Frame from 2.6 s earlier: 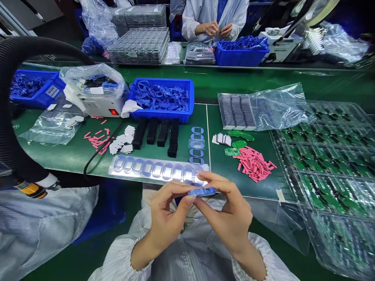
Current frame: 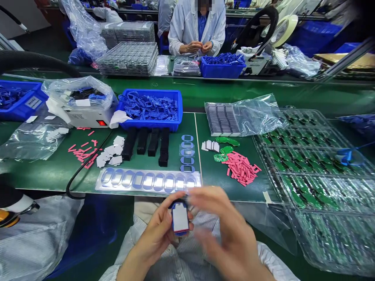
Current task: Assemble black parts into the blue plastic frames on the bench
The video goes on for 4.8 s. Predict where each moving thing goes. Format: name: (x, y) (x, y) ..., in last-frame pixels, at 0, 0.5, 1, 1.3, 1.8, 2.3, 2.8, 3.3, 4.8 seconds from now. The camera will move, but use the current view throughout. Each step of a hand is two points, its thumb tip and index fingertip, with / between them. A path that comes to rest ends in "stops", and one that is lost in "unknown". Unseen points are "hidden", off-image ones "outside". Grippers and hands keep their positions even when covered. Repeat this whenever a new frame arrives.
blue plastic frame with white insert: (180, 218) (191, 219) (182, 204) (170, 209) (151, 234) (160, 231) (162, 226) (163, 219) (173, 215)
small green circuit board: (220, 158) (220, 158) (220, 158) (220, 158) (220, 156) (220, 152) (194, 195) (193, 204) (189, 213)
left hand: (172, 210)/(183, 194) (168, 212)/(176, 199) (168, 202)/(177, 194) (168, 201)/(180, 195) (167, 211)/(182, 198) (169, 208)/(181, 196) (173, 203)/(181, 189) (177, 211)/(176, 190) (188, 214)/(184, 203)

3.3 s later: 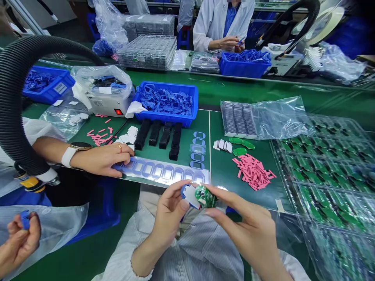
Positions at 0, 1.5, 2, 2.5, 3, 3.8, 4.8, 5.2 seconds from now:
blue plastic frame with white insert: (191, 195) (194, 197) (197, 208) (197, 205) (195, 194) hidden (239, 69) (239, 69)
small green circuit board: (205, 196) (199, 204) (199, 204) (198, 203) (198, 203) hidden hidden hidden
black rectangular screen: hidden hidden hidden hidden hidden hidden (181, 155) (187, 169)
left hand: (188, 201)/(188, 181) (198, 205)/(194, 194) (198, 212)/(200, 202) (197, 210)/(199, 202) (193, 203)/(195, 189) (178, 183)/(172, 160) (203, 200)/(190, 172) (196, 202)/(202, 183)
right hand: (208, 204)/(207, 188) (204, 206)/(203, 199) (204, 210)/(202, 203) (204, 209)/(203, 204) (205, 199)/(200, 192) unknown

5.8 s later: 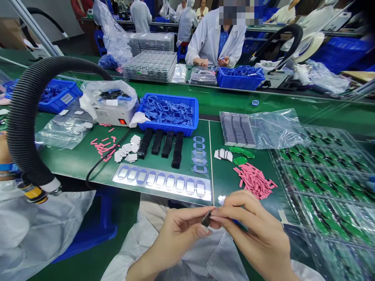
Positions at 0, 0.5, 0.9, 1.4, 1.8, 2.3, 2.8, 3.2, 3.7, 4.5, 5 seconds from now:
black rectangular screen: (206, 219) (212, 222) (219, 221) (220, 220) (221, 221) (226, 225) (228, 225) (205, 205) (211, 213) (222, 230) (223, 231)
left hand: (210, 229)/(216, 209) (217, 230)/(221, 211) (223, 230)/(224, 212) (228, 227)/(225, 211) (226, 231)/(226, 211) (232, 236)/(232, 211) (237, 238)/(234, 214) (210, 208)/(207, 196) (218, 225)/(213, 209) (226, 236)/(230, 221) (227, 240)/(230, 222)
right hand: (221, 212)/(215, 218) (223, 210)/(219, 216) (229, 220)/(226, 223) (229, 233)/(224, 212) (231, 229)/(223, 220) (234, 214)/(233, 218) (233, 215)/(233, 220) (240, 202)/(240, 205) (222, 222)/(219, 203) (233, 223)/(232, 227) (233, 221)/(230, 225)

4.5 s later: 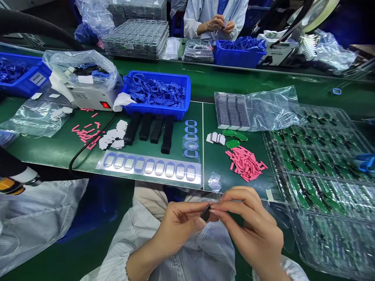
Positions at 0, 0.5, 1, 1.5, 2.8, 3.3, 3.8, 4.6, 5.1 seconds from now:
black rectangular screen: (206, 212) (205, 213) (209, 218) (202, 205) (188, 201) (203, 176) (209, 164) (213, 183) (193, 205)
blue plastic frame: hidden hidden hidden hidden hidden hidden (161, 96) (204, 217) (180, 208)
left hand: (207, 219)/(215, 204) (209, 223)/(214, 204) (214, 228)/(216, 208) (203, 208)/(206, 197) (194, 201)/(211, 192) (157, 97)/(156, 92) (163, 100)/(162, 101) (211, 242)/(213, 223) (162, 202)/(191, 198)
right hand: (218, 205)/(215, 209) (217, 203)/(214, 207) (220, 207)/(217, 211) (221, 211)/(216, 216) (214, 229)/(197, 205) unknown

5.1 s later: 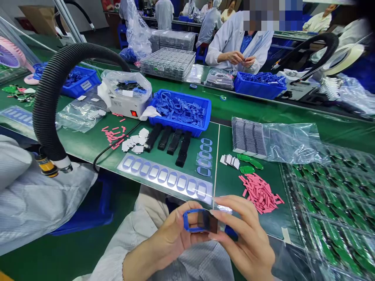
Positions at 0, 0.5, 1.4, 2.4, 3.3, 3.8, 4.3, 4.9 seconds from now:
black rectangular screen: (209, 222) (198, 220) (189, 216) (195, 222) (212, 251) (206, 244) (204, 238) (204, 236)
blue plastic frame: (197, 221) (198, 220) (189, 217) (195, 222) (212, 252) (206, 244) (204, 239) (204, 236)
white backlight plate: hidden hidden (236, 162) hidden (220, 229) (219, 233) (218, 232) (219, 229)
left hand: (182, 211)/(207, 214) (183, 208)/(210, 208) (181, 215)/(192, 202) (189, 220)/(203, 214) (206, 257)/(225, 250) (200, 238)/(219, 246) (196, 224)/(214, 236) (197, 225)/(214, 237)
right hand: (215, 231)/(214, 215) (207, 241)/(208, 204) (234, 166)/(238, 156) (236, 175)/(239, 178) (217, 240)/(213, 213) (217, 245)/(210, 219) (224, 249)/(211, 222) (240, 231)/(233, 229)

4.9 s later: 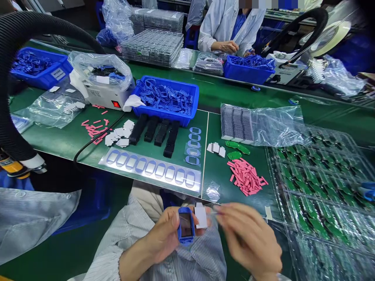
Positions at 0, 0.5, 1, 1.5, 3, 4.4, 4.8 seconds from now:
black rectangular screen: (186, 224) (155, 213) (12, 255) (12, 222) (95, 207) hidden hidden
blue plastic frame: (186, 225) (155, 214) (12, 257) (12, 222) (95, 207) (184, 212) (177, 206)
white backlight plate: (200, 216) (174, 204) (97, 207) (52, 191) (125, 216) (188, 212) (177, 204)
left hand: (178, 215)/(196, 224) (149, 202)/(168, 211) outside/(39, 243) (15, 214)/(25, 211) (80, 204)/(105, 191) (183, 221)/(186, 196) (168, 202)/(179, 193)
right hand: (223, 215)/(216, 214) (201, 207)/(197, 205) (96, 208)/(85, 201) (52, 188)/(49, 189) (128, 220)/(126, 207) (191, 227)/(193, 218) (223, 193)/(224, 182)

